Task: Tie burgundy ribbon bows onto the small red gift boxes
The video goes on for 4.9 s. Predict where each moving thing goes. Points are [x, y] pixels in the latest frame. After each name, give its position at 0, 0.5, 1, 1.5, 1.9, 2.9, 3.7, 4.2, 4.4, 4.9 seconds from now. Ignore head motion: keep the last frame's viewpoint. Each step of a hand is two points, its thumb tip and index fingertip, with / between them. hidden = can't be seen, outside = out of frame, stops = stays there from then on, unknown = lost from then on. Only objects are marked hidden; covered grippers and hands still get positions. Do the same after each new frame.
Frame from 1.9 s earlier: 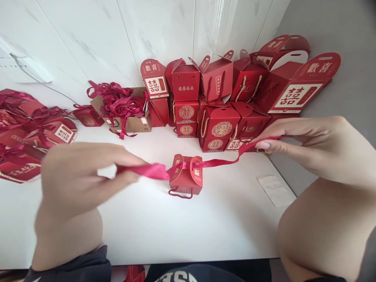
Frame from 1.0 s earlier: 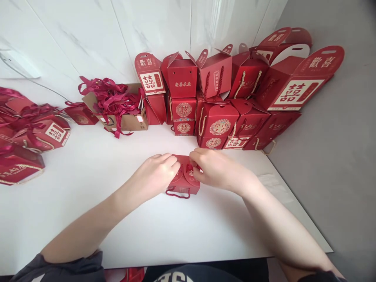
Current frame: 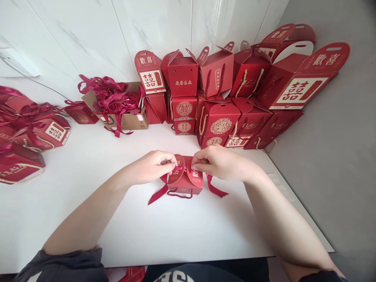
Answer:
small red gift box: [185, 176] [187, 180] [187, 180] [187, 181] [187, 181] [196, 182] [183, 154] [188, 158] [195, 165] [199, 174]
burgundy satin ribbon: [186, 169] [188, 172] [186, 170] [187, 170] [188, 173] [197, 161] [180, 110] [187, 122] [209, 114] [218, 113]
left hand: [176, 165]/[173, 173] [174, 168]/[168, 177] [158, 167]/[157, 173] [146, 167]/[133, 179] [115, 166]/[99, 178] [157, 86]/[141, 33] [197, 76]/[186, 82] [194, 82]/[189, 71] [196, 171]/[210, 127] [197, 179]/[205, 161]
right hand: [197, 167]/[199, 173] [197, 167]/[208, 173] [211, 167]/[212, 172] [235, 163]/[231, 170] [258, 150]/[256, 156] [247, 79]/[247, 75] [197, 84]/[200, 71] [189, 111]/[199, 119] [216, 96]/[225, 112] [231, 93]/[240, 111]

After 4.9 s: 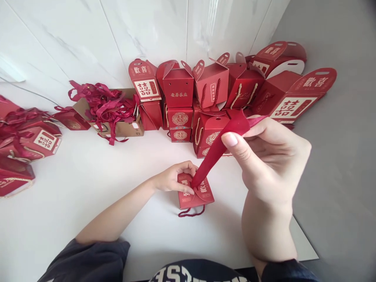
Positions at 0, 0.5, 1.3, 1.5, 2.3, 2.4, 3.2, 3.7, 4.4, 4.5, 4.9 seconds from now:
small red gift box: [196, 192] [196, 193] [196, 197] [196, 196] [197, 197] [197, 197] [198, 195] [190, 200] [195, 203] [193, 205] [188, 199]
burgundy satin ribbon: [214, 153] [214, 156] [198, 177] [197, 175] [205, 176] [205, 178] [188, 190] [173, 199] [195, 190] [195, 190] [193, 195]
left hand: [194, 196]/[201, 176] [195, 196]/[199, 189] [198, 193]/[197, 192] [198, 192]/[199, 191] [199, 186]/[203, 189] [200, 185]/[202, 189] [200, 185]/[187, 191] [197, 191]/[190, 192] [197, 199]/[184, 202] [195, 200]/[181, 203] [189, 196]/[188, 195]
right hand: [227, 136]/[235, 150] [224, 136]/[232, 154] [207, 181]/[203, 185] [202, 185]/[195, 179] [217, 174]/[224, 166] [219, 178]/[229, 174] [155, 208]/[151, 215] [181, 193]/[180, 190] [197, 191]/[203, 190] [197, 188]/[205, 187] [200, 199]/[208, 199]

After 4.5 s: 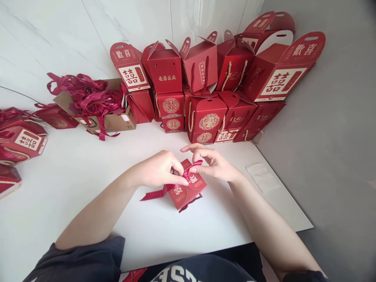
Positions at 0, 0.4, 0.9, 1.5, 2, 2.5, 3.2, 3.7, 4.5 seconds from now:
small red gift box: [187, 186] [181, 182] [187, 180] [191, 179] stops
burgundy satin ribbon: [188, 173] [187, 178] [193, 180] [194, 185] [194, 183] [192, 184] [192, 177] [193, 168] [203, 165]
left hand: [189, 183]/[175, 187] [183, 180]/[182, 180] [186, 176]/[188, 177] [184, 171]/[187, 175] [186, 171]/[188, 176] stops
right hand: [191, 171]/[198, 169] [194, 181]/[201, 180] [195, 166]/[191, 167] [191, 169]/[186, 170] [198, 168]/[193, 167] [204, 166]/[197, 162] [201, 168]/[205, 171] [205, 158]/[212, 161] [223, 147]/[233, 156]

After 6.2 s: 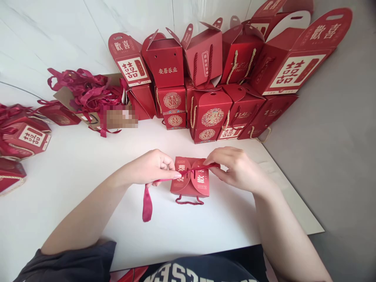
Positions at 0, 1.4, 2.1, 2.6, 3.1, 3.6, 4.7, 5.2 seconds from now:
left hand: [181, 175]/[169, 181] [180, 182]/[167, 184] [177, 189]/[162, 191] [171, 187]/[153, 187] [181, 173]/[173, 181] [182, 177]/[174, 182] [192, 176]/[190, 177] [192, 174]/[194, 172]
right hand: [214, 165]/[210, 167] [199, 166]/[199, 162] [202, 173]/[212, 176] [205, 168]/[211, 176] [202, 174]/[212, 179] [208, 170]/[219, 175] [203, 171]/[213, 174] [211, 175]/[218, 182]

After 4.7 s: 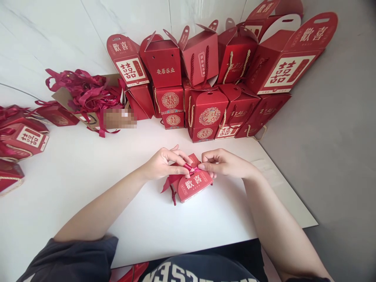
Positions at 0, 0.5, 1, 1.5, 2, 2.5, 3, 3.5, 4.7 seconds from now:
burgundy satin ribbon: [192, 169] [192, 168] [189, 167] [179, 177] [187, 170] [186, 171] [182, 173] [181, 171] [184, 173]
left hand: [189, 174]/[188, 175] [190, 171]/[192, 169] [188, 177]/[193, 166] [188, 178]/[187, 174] [189, 176]/[178, 167] [186, 172]/[175, 167] [186, 170]/[178, 167] [187, 176]/[178, 169] [180, 173]/[182, 179]
right hand: [200, 168]/[210, 172] [208, 172]/[215, 179] [199, 170]/[189, 168] [190, 174]/[181, 172] [190, 162]/[192, 164] [189, 170]/[190, 169] [188, 176]/[189, 174] [191, 174]/[186, 178] [189, 172]/[186, 172]

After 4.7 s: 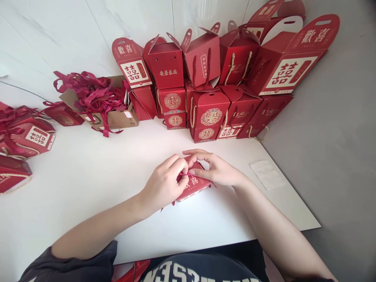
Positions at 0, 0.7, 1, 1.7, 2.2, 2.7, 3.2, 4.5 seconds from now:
small red gift box: [191, 182] [191, 181] [191, 181] [191, 181] [191, 181] [191, 181] [190, 183] [183, 180]
burgundy satin ribbon: [186, 172] [192, 170] [192, 171] [194, 172] [193, 173] [191, 175] [189, 174] [183, 176]
left hand: [182, 172]/[184, 178] [184, 173]/[186, 180] [185, 174]/[186, 181] [184, 174]/[186, 181] [187, 176]/[190, 182] [183, 175]/[189, 176] [182, 171]/[178, 179] [168, 187]/[181, 192]
right hand: [191, 172]/[188, 171] [193, 166]/[186, 169] [192, 171]/[188, 174] [194, 162]/[192, 175] [195, 170]/[189, 173] [191, 172]/[194, 176] [192, 173]/[193, 176] [196, 168]/[191, 167]

